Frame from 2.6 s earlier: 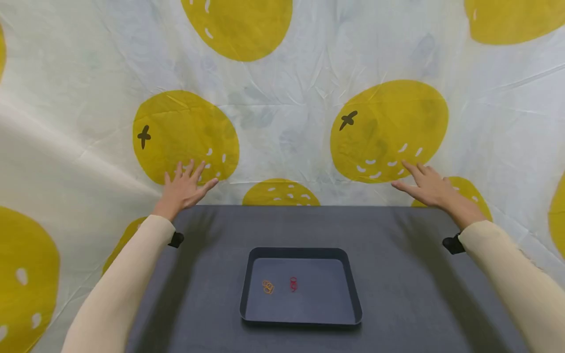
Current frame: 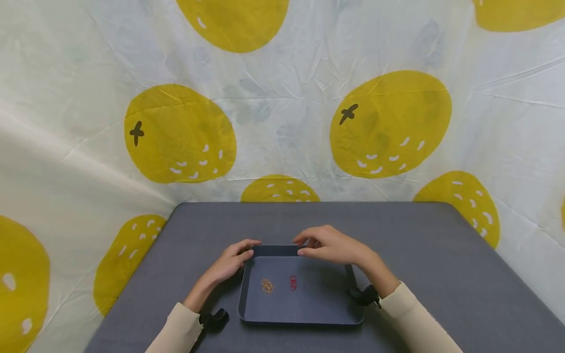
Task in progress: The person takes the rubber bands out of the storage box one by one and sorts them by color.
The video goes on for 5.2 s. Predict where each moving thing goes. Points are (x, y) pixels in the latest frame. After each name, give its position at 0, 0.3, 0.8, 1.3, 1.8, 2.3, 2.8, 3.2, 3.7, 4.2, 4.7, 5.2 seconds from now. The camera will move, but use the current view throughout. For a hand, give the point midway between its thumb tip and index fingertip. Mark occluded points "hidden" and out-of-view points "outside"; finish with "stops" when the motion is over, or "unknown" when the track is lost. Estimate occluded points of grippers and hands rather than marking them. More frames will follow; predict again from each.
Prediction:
yellow rubber band: hidden hidden hidden hidden hidden (266, 280) (265, 278) (268, 271) (298, 250) (342, 243) (367, 241) (379, 253)
right hand: (301, 251) (289, 252) (276, 262) (267, 272) (267, 278) (270, 280) (270, 277) (273, 269) (303, 252) (349, 243) (375, 242) (387, 253)

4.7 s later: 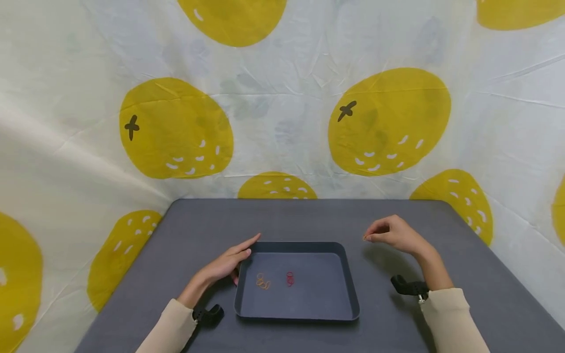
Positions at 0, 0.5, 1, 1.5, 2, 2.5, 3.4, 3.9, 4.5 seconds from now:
yellow rubber band: (364, 239) (375, 251) (376, 253) (375, 252) (370, 253) stops
right hand: (372, 240) (384, 251) (385, 256) (385, 256) (377, 255) (375, 253) (377, 250) (374, 241) (360, 235)

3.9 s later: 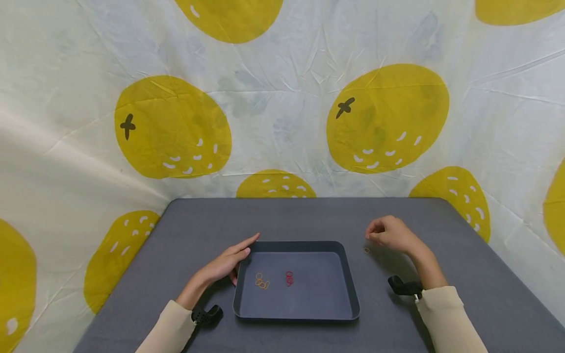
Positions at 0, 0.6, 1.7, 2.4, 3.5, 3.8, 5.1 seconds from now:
right hand: (373, 239) (360, 232) (298, 246) (271, 264) (263, 277) (264, 277) (271, 269)

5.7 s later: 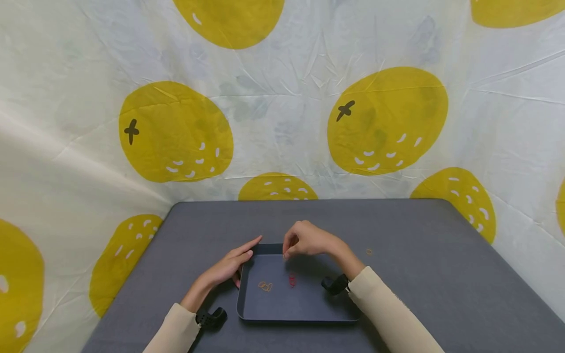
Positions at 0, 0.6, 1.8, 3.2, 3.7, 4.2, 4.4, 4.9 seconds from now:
yellow rubber band: (285, 259) (313, 246) (369, 243) (375, 250) stops
right hand: (290, 259) (320, 248) (377, 242) (382, 251) stops

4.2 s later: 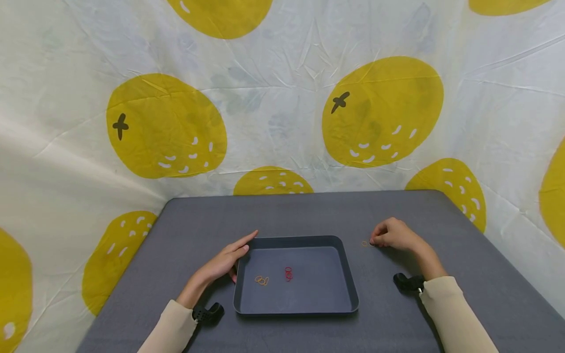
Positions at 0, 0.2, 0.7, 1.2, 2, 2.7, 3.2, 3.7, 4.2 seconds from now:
right hand: (377, 243) (377, 243) (378, 241) (376, 230) (354, 226) (324, 227) (309, 230) (299, 237) (284, 245)

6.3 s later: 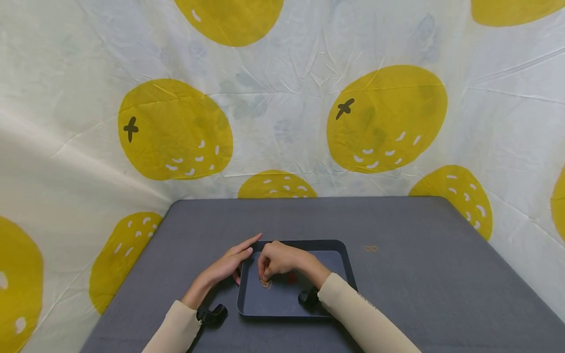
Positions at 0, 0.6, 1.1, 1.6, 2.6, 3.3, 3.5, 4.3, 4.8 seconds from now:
yellow rubber band: (263, 280) (263, 280) (264, 278) (271, 268) (304, 246) (332, 240) (339, 240) (365, 237) (379, 245)
right hand: (268, 282) (268, 281) (269, 278) (277, 269) (310, 248) (339, 242) (345, 241) (371, 238) (387, 245)

